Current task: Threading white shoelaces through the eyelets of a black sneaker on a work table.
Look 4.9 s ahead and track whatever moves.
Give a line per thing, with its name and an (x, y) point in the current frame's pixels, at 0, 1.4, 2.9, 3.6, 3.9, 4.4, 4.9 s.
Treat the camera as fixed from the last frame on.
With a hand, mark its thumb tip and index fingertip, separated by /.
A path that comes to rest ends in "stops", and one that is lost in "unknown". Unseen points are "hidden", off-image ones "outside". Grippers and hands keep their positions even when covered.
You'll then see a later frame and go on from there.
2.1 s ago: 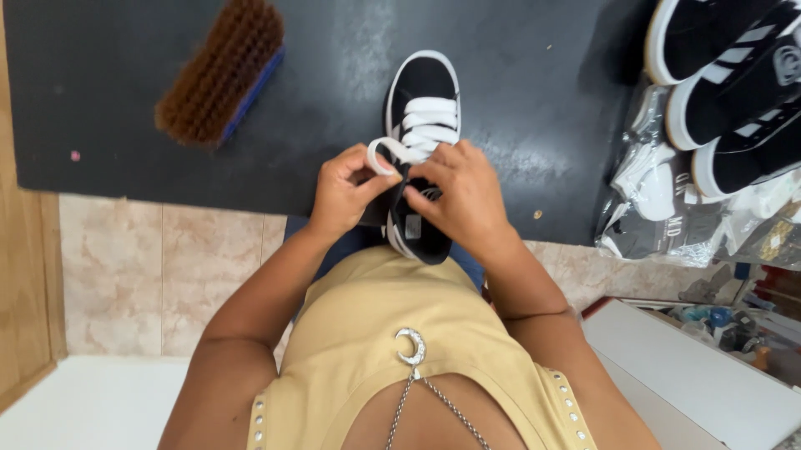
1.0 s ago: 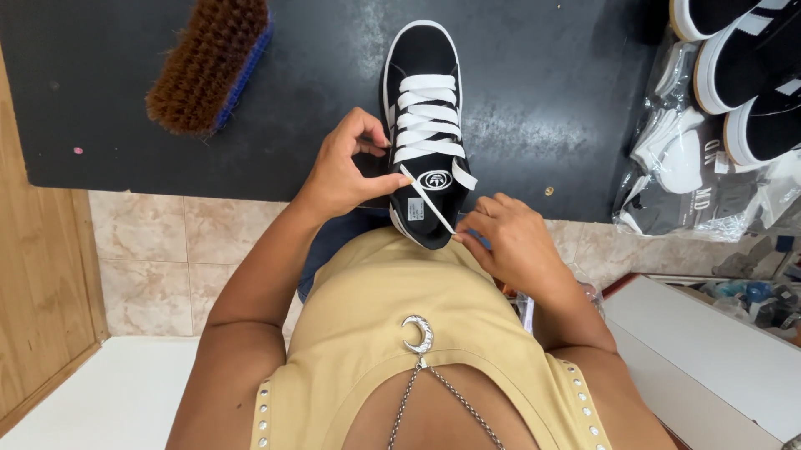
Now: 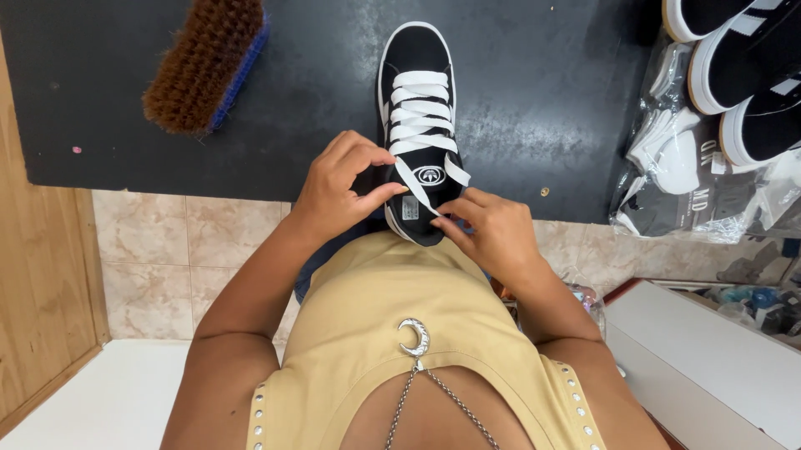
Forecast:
left hand: (406, 183)/(396, 161) (432, 219)/(419, 218) (451, 176)/(445, 176) (453, 170)/(443, 176) (451, 169)/(438, 177) (451, 175)/(432, 191) (430, 209)/(387, 202)
right hand: (437, 219)/(442, 212) (483, 157)/(479, 158) (455, 169)/(457, 164) (462, 161)/(474, 154) (460, 165)/(459, 155) (457, 173)/(473, 151) (445, 171)/(451, 159)

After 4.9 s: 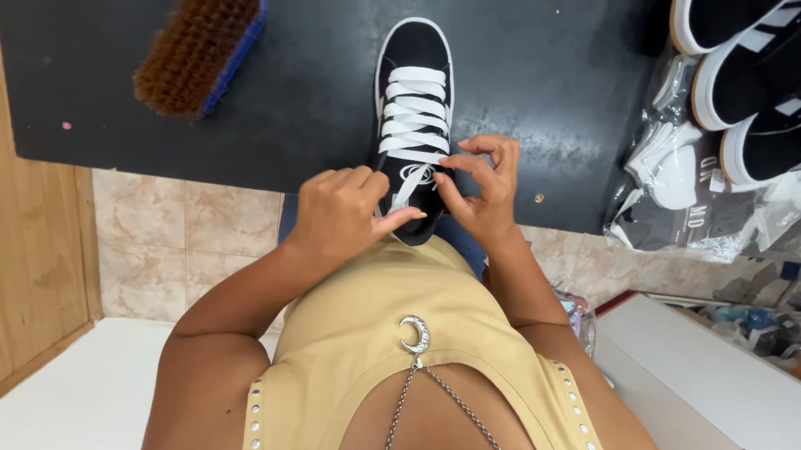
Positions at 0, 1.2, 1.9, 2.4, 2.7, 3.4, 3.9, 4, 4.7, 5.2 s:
black sneaker with white stripes: (413, 130) (406, 138) (397, 141) (394, 134) (394, 134) (396, 134) (400, 135) (400, 135) (409, 137) (409, 136)
left hand: (417, 209)/(374, 199) (377, 183)/(370, 209) (334, 148)/(341, 161) (365, 173)/(360, 179) (368, 169)/(373, 163) (378, 167)/(382, 156) (372, 172)/(373, 160) (374, 171)/(373, 161) (380, 179)/(371, 167) (388, 184)/(374, 154)
right hand: (436, 172)/(442, 160) (407, 176)/(408, 171) (373, 189)/(372, 185) (368, 180)/(369, 183) (375, 183)/(381, 188) (379, 181)/(381, 187) (392, 180)/(394, 176) (388, 181)/(390, 177) (387, 182)/(391, 177) (385, 174)/(390, 175)

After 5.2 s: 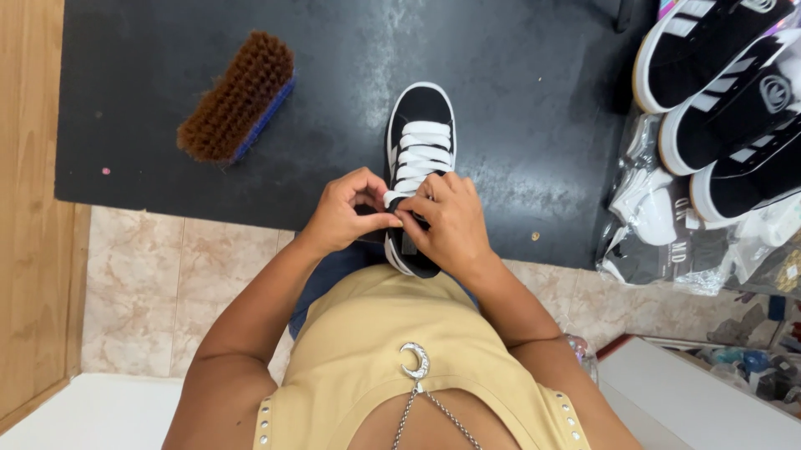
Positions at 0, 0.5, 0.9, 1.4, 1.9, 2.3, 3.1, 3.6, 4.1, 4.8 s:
black sneaker with white stripes: (421, 177) (422, 176) (418, 172) (418, 168) (421, 169) (423, 171) (427, 178) (417, 185) (405, 165) (403, 162)
white shoelace: (423, 159) (425, 168) (422, 161) (422, 153) (424, 152) (425, 157) (438, 170) (430, 196) (426, 176) (420, 177)
left hand: (401, 221)/(389, 194) (402, 222)/(382, 205) (399, 217)/(391, 213) (387, 204)/(376, 216) (436, 200)/(433, 210) (414, 208)/(413, 213) (397, 181)/(379, 187) (379, 209)/(369, 213) (378, 155)/(373, 180) (385, 133)/(378, 165)
right hand: (400, 211)/(405, 212) (417, 239)/(423, 240) (421, 223)/(414, 207) (432, 199)/(424, 190) (449, 201)/(454, 166) (458, 204)/(463, 170) (495, 151)/(498, 99) (496, 186)/(506, 161) (448, 224)/(477, 149) (440, 215)/(471, 159)

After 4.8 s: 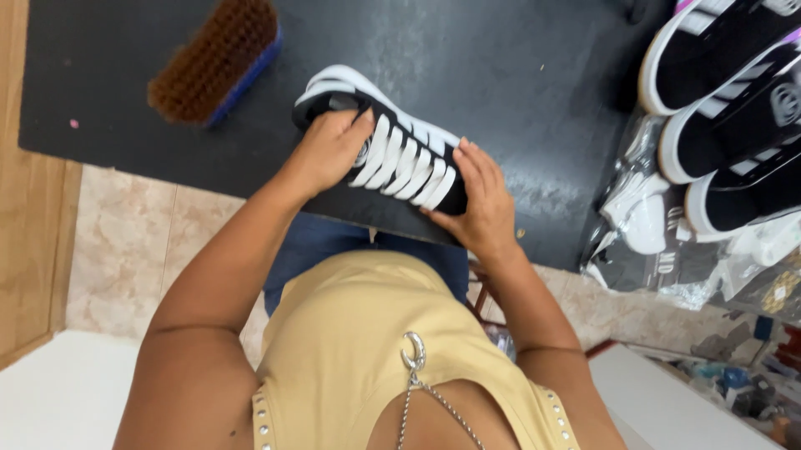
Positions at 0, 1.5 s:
black sneaker with white stripes: (386, 146) (423, 136)
white shoelace: (403, 164) (437, 126)
left hand: (369, 114)/(361, 147) (339, 196)/(346, 171)
right hand: (421, 205)/(455, 149) (489, 141)/(522, 60)

